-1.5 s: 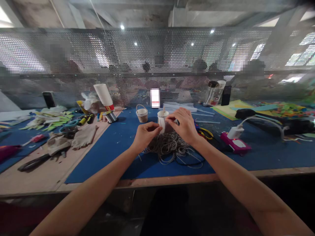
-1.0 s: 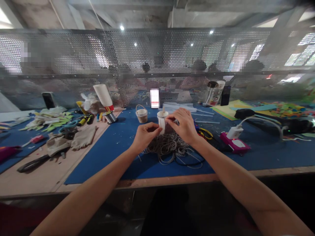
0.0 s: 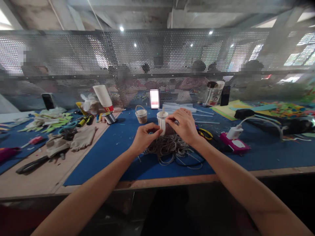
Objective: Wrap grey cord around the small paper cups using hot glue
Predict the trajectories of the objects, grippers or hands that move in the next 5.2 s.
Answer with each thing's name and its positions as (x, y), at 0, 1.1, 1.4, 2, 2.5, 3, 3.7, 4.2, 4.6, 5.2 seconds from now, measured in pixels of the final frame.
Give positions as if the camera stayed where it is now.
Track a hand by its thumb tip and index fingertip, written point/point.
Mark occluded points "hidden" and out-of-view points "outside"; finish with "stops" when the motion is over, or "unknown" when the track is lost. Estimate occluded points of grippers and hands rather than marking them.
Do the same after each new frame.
paper cup wrapped in grey cord: (165, 127) (164, 120) (162, 121) (161, 119) (160, 119) (158, 117) (157, 116) stops
blue hot glue gun: (196, 126) (196, 126) (196, 126) (185, 123) (187, 111) (177, 109) (170, 119) stops
left hand: (163, 131)/(161, 133) (158, 125)/(159, 126) (156, 124)/(156, 124) (155, 123)/(155, 124) (155, 123)/(155, 123) (152, 122)/(152, 122) (152, 121)/(152, 121) stops
right hand: (168, 120)/(168, 121) (171, 116)/(168, 114) (169, 118)/(167, 113) (187, 122)/(194, 125) (187, 114)/(190, 120) (174, 116)/(174, 116) (166, 124)/(170, 125) (166, 126)/(170, 125) stops

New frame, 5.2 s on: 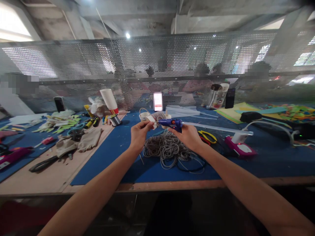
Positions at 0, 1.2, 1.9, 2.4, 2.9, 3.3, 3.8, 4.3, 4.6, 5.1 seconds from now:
blue hot glue gun: (173, 124) (172, 125) (173, 124) (174, 122) (174, 122) (175, 122) (175, 121) (174, 123) (174, 122) (179, 117)
left hand: (154, 122)/(154, 123) (152, 122)/(152, 122) (155, 123)/(154, 124) (156, 124)/(156, 125) (158, 126)/(157, 126) (158, 126)/(157, 126) (159, 128)/(158, 128) (157, 125)/(156, 126) stops
right hand: (170, 129)/(172, 125) (170, 130)/(172, 126) (170, 129)/(174, 126) (170, 128)/(174, 126) (171, 127)/(174, 125) (171, 127)/(174, 125) (172, 126)/(174, 123) (171, 128)/(174, 126) (170, 127)/(174, 128) (176, 123)/(178, 127)

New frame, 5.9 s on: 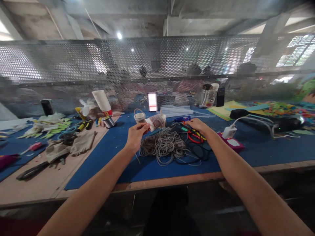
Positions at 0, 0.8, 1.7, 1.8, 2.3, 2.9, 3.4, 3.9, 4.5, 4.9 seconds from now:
paper cup wrapped in grey cord: (157, 122) (158, 122) (160, 125) (160, 125) (160, 126) (162, 126) (163, 127) stops
blue hot glue gun: (184, 120) (191, 126) stops
left hand: (151, 125)/(150, 125) (153, 126)/(153, 127) (160, 130)/(159, 131) (159, 130)/(158, 131) (159, 131)/(158, 132) (159, 133)/(159, 134) (160, 133)/(160, 134) stops
right hand: (185, 123)/(189, 127) (170, 122)/(170, 119) (169, 123)/(168, 123) (169, 123)/(168, 124) (167, 126)/(165, 126) (168, 124)/(166, 124) (168, 122)/(167, 122) stops

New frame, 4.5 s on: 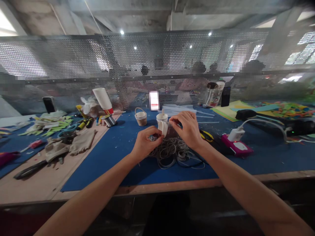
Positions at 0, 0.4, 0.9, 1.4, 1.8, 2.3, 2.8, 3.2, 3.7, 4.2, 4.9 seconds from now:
paper cup wrapped in grey cord: (166, 128) (166, 129) (167, 130) (167, 130) (168, 131) (167, 125) (163, 123) stops
left hand: (162, 136)/(163, 137) (163, 136)/(163, 138) (163, 137)/(164, 139) (164, 138)/(164, 139) (165, 139)/(165, 141) (159, 131)/(159, 131) (156, 128)/(157, 127) (153, 125)/(154, 127) (154, 125)/(154, 126) (153, 125)/(154, 126) (155, 127)/(156, 127)
right hand: (172, 122)/(171, 122) (172, 122)/(172, 122) (172, 122)/(171, 122) (171, 122)/(171, 122) (171, 123)/(171, 123) (177, 115)/(173, 115) (168, 125)/(170, 116) (169, 127)/(171, 115) (170, 128)/(171, 115) (170, 130)/(169, 117) (168, 128)/(167, 120)

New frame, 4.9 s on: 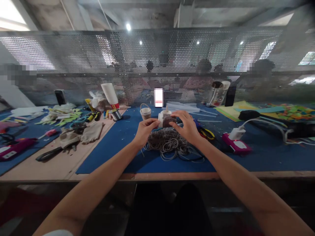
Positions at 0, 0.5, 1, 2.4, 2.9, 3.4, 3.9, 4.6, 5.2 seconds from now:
paper cup wrapped in grey cord: (166, 119) (168, 123) (170, 125) (171, 128) (167, 122) (163, 118) stops
blue hot glue gun: (198, 125) (198, 125) (198, 125) (198, 125) (198, 125) (198, 125) (190, 122) (183, 102) (185, 105)
left hand: (160, 122)/(160, 122) (164, 125)/(164, 125) (165, 128)/(165, 129) (168, 130)/(168, 131) (163, 125)/(163, 124) (156, 119)/(157, 119) stops
right hand: (171, 123)/(171, 116) (172, 121)/(172, 121) (174, 120)/(173, 121) (174, 120)/(174, 121) (175, 119)/(175, 120) (191, 115)/(192, 115) (194, 124)/(200, 125) (187, 111)/(190, 108) (183, 111)/(183, 111)

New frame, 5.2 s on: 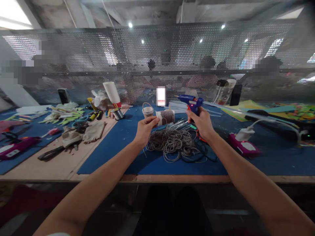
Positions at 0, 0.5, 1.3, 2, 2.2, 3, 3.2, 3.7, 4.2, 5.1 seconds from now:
blue hot glue gun: (192, 103) (182, 113) (178, 118) stops
right hand: (187, 110)/(187, 110) (177, 119)/(178, 123) stops

